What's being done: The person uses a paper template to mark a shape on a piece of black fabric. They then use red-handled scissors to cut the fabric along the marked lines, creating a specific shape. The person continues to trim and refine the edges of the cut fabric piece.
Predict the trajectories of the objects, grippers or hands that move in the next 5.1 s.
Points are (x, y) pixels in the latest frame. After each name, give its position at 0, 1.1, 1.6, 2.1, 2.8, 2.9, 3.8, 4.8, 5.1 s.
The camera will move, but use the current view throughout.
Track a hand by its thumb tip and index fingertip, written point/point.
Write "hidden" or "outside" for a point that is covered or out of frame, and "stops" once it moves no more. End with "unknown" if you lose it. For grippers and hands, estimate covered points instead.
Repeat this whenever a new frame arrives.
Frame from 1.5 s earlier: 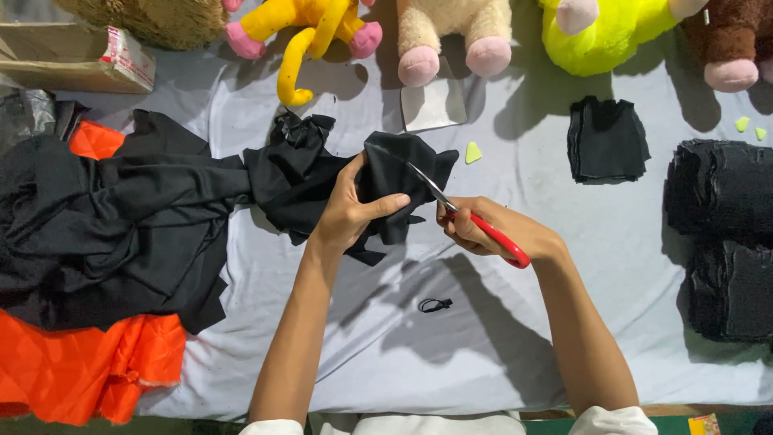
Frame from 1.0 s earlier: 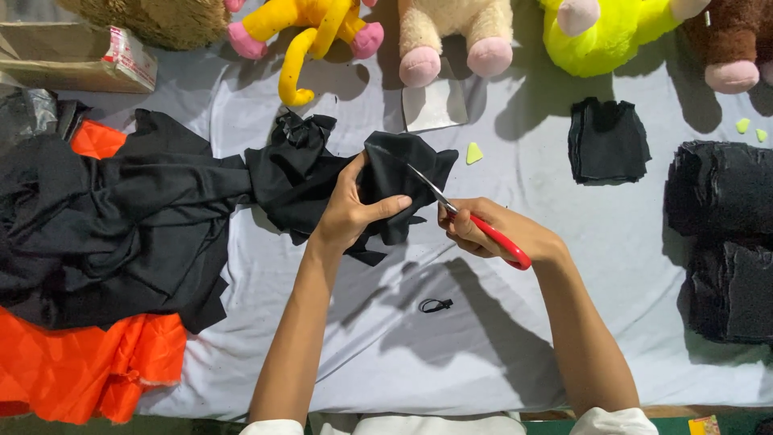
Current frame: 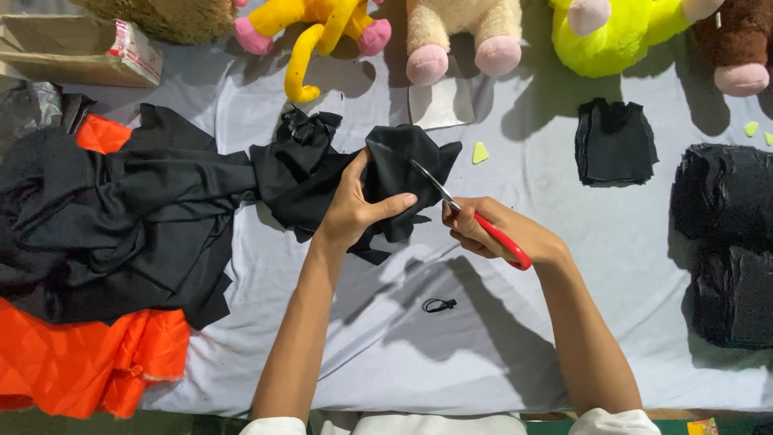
left hand: (417, 203)/(404, 152) (423, 208)/(409, 154) (423, 211)/(410, 161) (420, 212)/(408, 162) (422, 213)/(408, 159) (421, 212)/(408, 160) (428, 203)/(415, 162) (428, 212)/(417, 172) (426, 216)/(417, 173)
right hand: (457, 199)/(466, 237) (453, 202)/(463, 236) (455, 200)/(462, 237) (451, 204)/(462, 239) (451, 206)/(462, 239) (449, 208)/(464, 239) (445, 201)/(454, 237) (446, 215)/(460, 246) (447, 216)/(462, 248)

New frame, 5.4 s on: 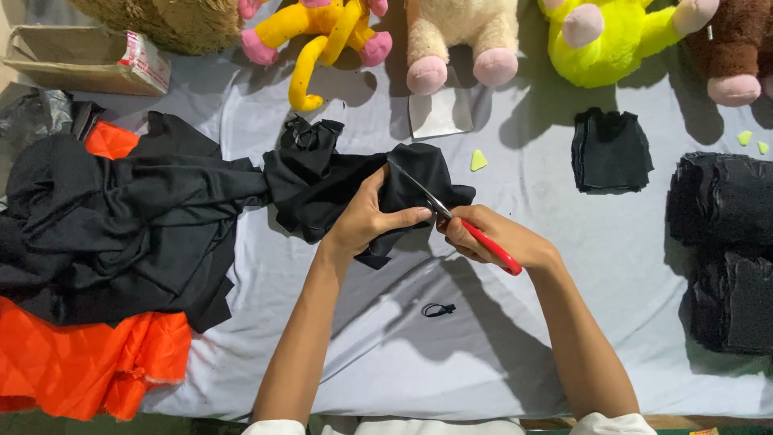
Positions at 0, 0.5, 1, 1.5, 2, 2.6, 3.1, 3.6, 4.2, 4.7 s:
left hand: (425, 220)/(420, 179) (428, 222)/(423, 177) (428, 224)/(424, 180) (430, 223)/(427, 181) (407, 175)/(404, 192) (395, 165)/(399, 168) (427, 187)/(412, 162) (431, 193)/(412, 156) (433, 194)/(405, 141) (435, 200)/(408, 142)
right hand: (446, 219)/(464, 250) (448, 219)/(466, 251) (445, 216)/(470, 250) (445, 218)/(467, 249) (454, 204)/(462, 238) (447, 200)/(456, 234) (447, 206)/(449, 241) stops

